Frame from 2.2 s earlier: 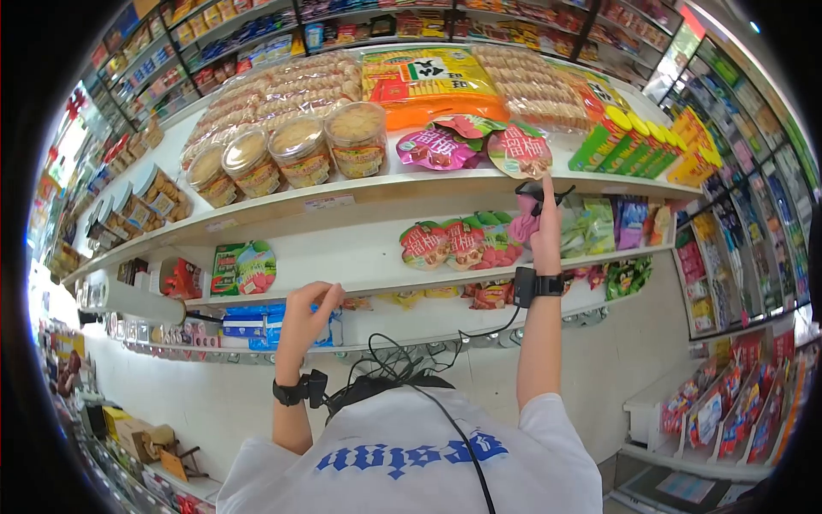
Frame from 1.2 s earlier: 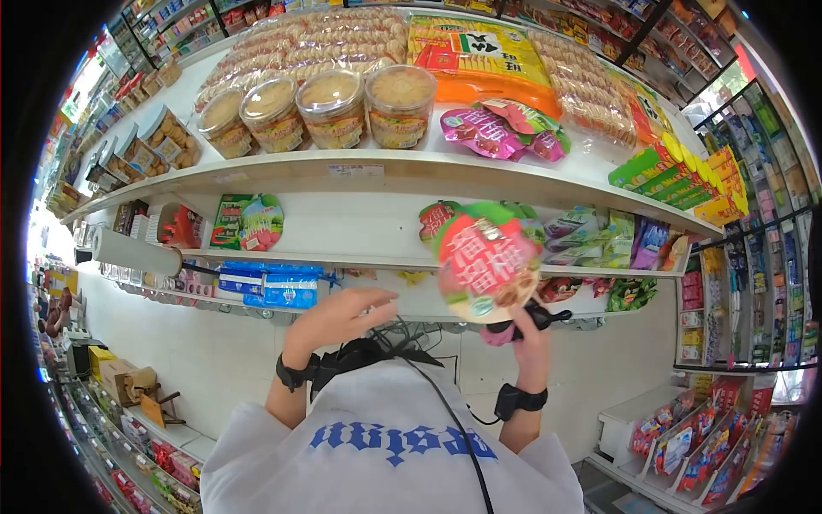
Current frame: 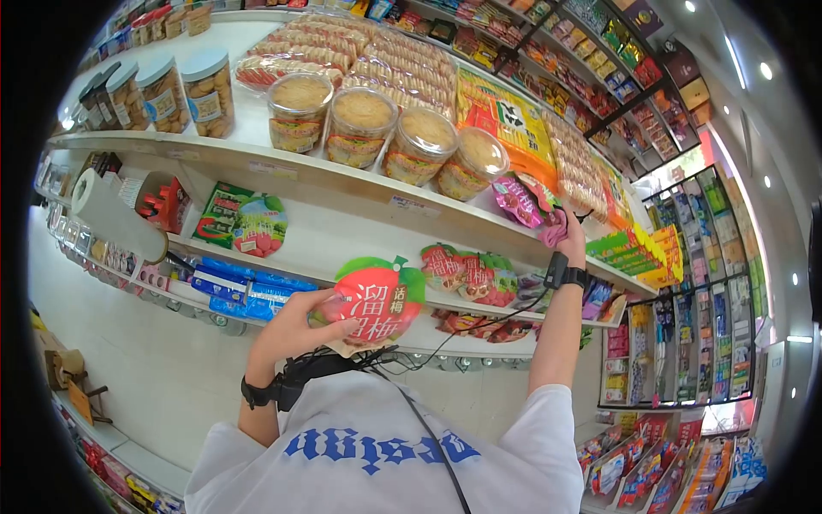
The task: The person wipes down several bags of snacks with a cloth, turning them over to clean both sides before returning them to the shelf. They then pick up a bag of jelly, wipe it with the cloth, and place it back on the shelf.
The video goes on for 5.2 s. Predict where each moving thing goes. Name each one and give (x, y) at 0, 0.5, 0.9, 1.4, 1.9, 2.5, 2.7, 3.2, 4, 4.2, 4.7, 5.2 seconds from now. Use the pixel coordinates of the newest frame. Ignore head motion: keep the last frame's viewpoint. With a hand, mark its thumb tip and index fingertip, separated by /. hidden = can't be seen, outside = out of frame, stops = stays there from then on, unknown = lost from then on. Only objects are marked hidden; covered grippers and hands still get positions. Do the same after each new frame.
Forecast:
red plum snack bag: (371, 302) (348, 304) (320, 344) (280, 372) (241, 336) (255, 280) (266, 281) (262, 271) (327, 237) (325, 237) (312, 237) (312, 237)
green and blue plum snack bag: (539, 194) (565, 186) (515, 227) (288, 251) (287, 234) (290, 226) (286, 226) (276, 221) stops
green and blue plum snack bag: (259, 225) (259, 225) (259, 225) (259, 225) (259, 225) (259, 225) (259, 225) (259, 225) (259, 225) (257, 222) (240, 217) (239, 215)
pink and black cloth: (556, 227) (567, 217) (563, 263) (323, 260) (318, 255) (324, 244) (317, 238) (324, 265) (347, 265) (349, 266) (335, 255) (336, 253)
left hand: (355, 327)/(344, 301) (336, 330)/(328, 307) (297, 369)/(301, 339) (270, 391)/(279, 368) (235, 359)/(240, 336) (246, 295)/(252, 294) (256, 293)/(261, 297) (255, 284)/(261, 286) (234, 232)/(229, 228) (238, 229)/(231, 227) (217, 226)/(212, 210) (273, 245)/(269, 226)
right hand: (565, 204)/(558, 208) (583, 203)/(576, 202) (541, 259)/(543, 241) (308, 247)/(314, 244) (305, 241)/(308, 241) (309, 246)/(317, 228) (302, 240)/(316, 241) (310, 243)/(311, 252) (336, 247)/(342, 252) (335, 254)/(346, 257) (324, 255)/(335, 258) (324, 256)/(340, 252)

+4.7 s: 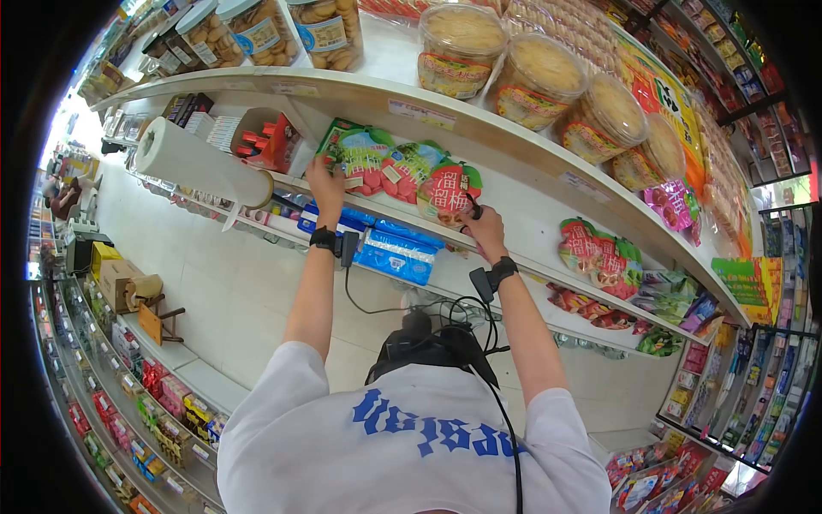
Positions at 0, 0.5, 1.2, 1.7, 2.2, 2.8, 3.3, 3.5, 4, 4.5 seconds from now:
magenta plum snack bag: (669, 204) (669, 204) (669, 204) (669, 204) (669, 204) (685, 207) (583, 282) (534, 239) (488, 210) (490, 205)
pink and black cloth: (473, 215) (474, 214) (466, 210) (480, 220) (681, 269) (689, 250) (638, 299) (564, 259) (532, 237) (691, 234)
left hand: (335, 168)/(329, 151) (404, 196)/(400, 174) (389, 203)/(389, 183) (429, 212)/(427, 187) (467, 236)/(476, 210) (456, 232)/(458, 209) (455, 231)/(456, 210) (448, 231)/(446, 211) (487, 245)/(491, 225) (489, 251)/(495, 229)
right hand: (460, 214)/(471, 218) (462, 216)/(478, 212) (459, 215)/(471, 191) (475, 219)/(485, 200) (695, 250)/(695, 249) (700, 231)/(701, 233) (628, 288)/(629, 280) (557, 244)/(557, 237) (528, 232)/(531, 224) (691, 217)/(700, 218)

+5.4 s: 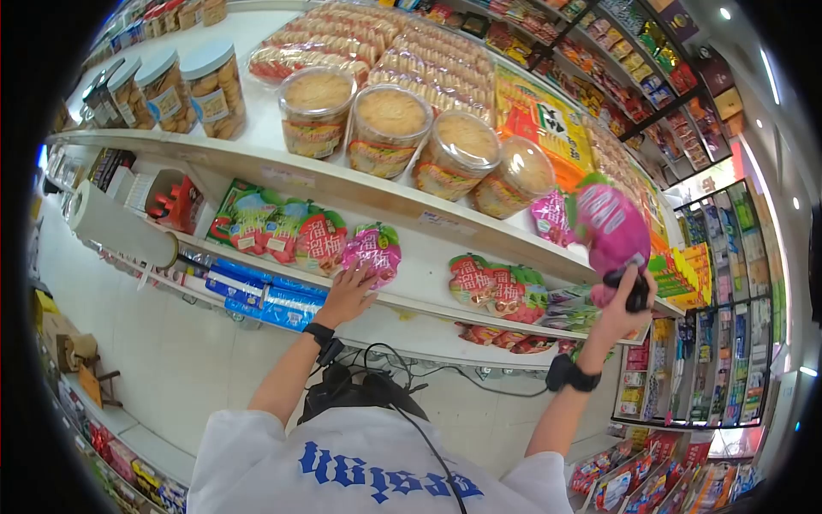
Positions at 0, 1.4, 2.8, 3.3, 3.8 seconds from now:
magenta plum snack bag: (611, 226) (400, 258) stops
magenta plum snack bag: (552, 216) (552, 216) (553, 210) (592, 224) (487, 312)
pink and black cloth: (622, 288) (410, 274) (557, 220) (583, 249) (491, 364)
left hand: (374, 297)/(375, 277) (374, 297)/(373, 277) (390, 298)/(396, 280) stops
right hand: (627, 269)/(633, 269) (391, 289)/(407, 252) (536, 226)/(563, 211) (592, 224)/(598, 220) (496, 344)/(502, 322)

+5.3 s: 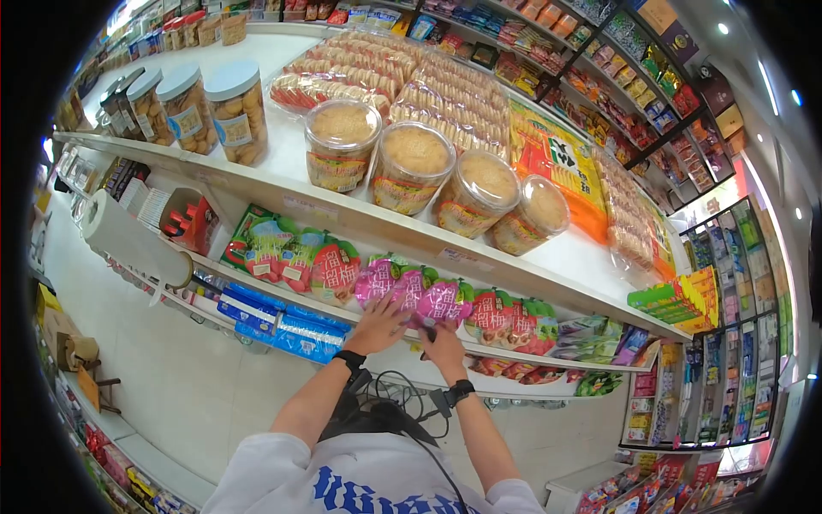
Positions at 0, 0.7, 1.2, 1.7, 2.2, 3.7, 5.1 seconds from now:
pink and black cloth: (428, 333) (481, 374) (489, 418) (523, 438) (523, 436) (496, 456) (487, 486)
left hand: (405, 328)/(410, 310) (379, 328)/(380, 311) (390, 313)/(387, 300) (393, 296)/(391, 295) (390, 309)/(387, 307) (357, 382)/(350, 370) (418, 461)/(419, 449)
right hand: (423, 330)/(436, 328) (495, 357)/(485, 352) (506, 407)/(498, 399) (544, 431)/(540, 424) (543, 427)/(538, 420) (518, 446)/(511, 440) (500, 484)/(498, 476)

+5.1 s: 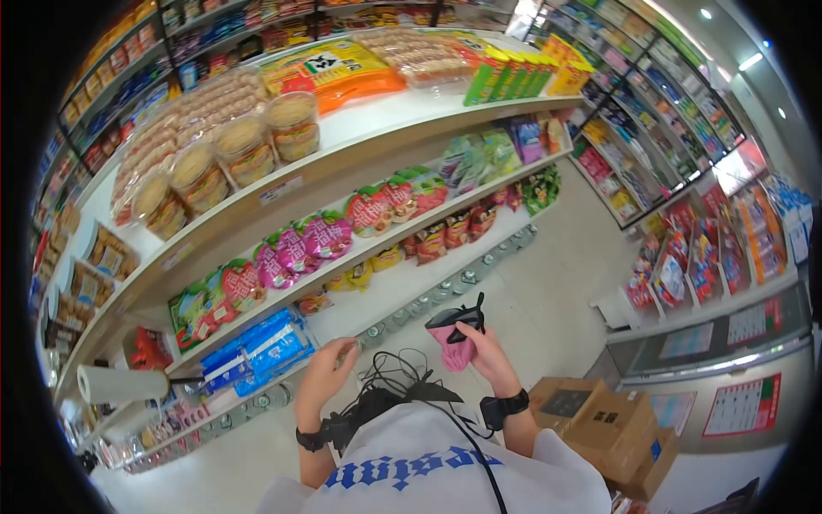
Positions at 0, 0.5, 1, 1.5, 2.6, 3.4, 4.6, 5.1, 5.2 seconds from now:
light green plum jelly bag: (498, 153) (498, 153) (498, 153) (498, 153) (497, 155) (481, 160) (565, 148) stops
pink and black cloth: (455, 334) (488, 347) (583, 341) (609, 338) (628, 204) (626, 184) (604, 139) (613, 147) (611, 147)
right hand: (461, 324)/(457, 319) (502, 335)/(495, 331) (592, 333)/(588, 327) (621, 332)/(615, 327) (634, 197)/(628, 196) (629, 177)/(624, 177) (607, 143)/(597, 144) (611, 147)/(607, 152) (611, 142)/(606, 149)

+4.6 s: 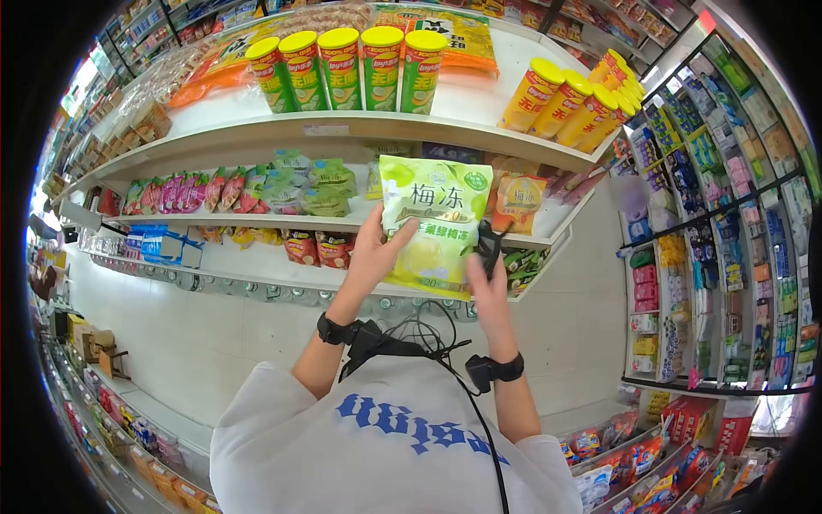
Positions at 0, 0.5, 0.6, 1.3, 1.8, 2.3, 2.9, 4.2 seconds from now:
light green plum jelly bag: (433, 224) (418, 247) (417, 237) (472, 252) (437, 250) (408, 256) (392, 223) (525, 238)
pink and black cloth: (489, 245) (483, 274) (504, 273) (434, 250) (485, 262) (496, 230) (471, 254) (547, 209)
left hand: (416, 223)/(410, 202) (409, 250)/(413, 233) (412, 247)/(411, 224) (445, 285)/(455, 248) (434, 260)/(435, 244) (403, 251)/(414, 253) (371, 204)/(390, 214) (509, 201)/(517, 212)
right hand: (476, 256)/(471, 247) (463, 271)/(462, 276) (503, 263)/(499, 270) (422, 277)/(416, 236) (465, 254)/(467, 253) (482, 214)/(484, 211) (489, 229)/(469, 234) (538, 211)/(545, 183)

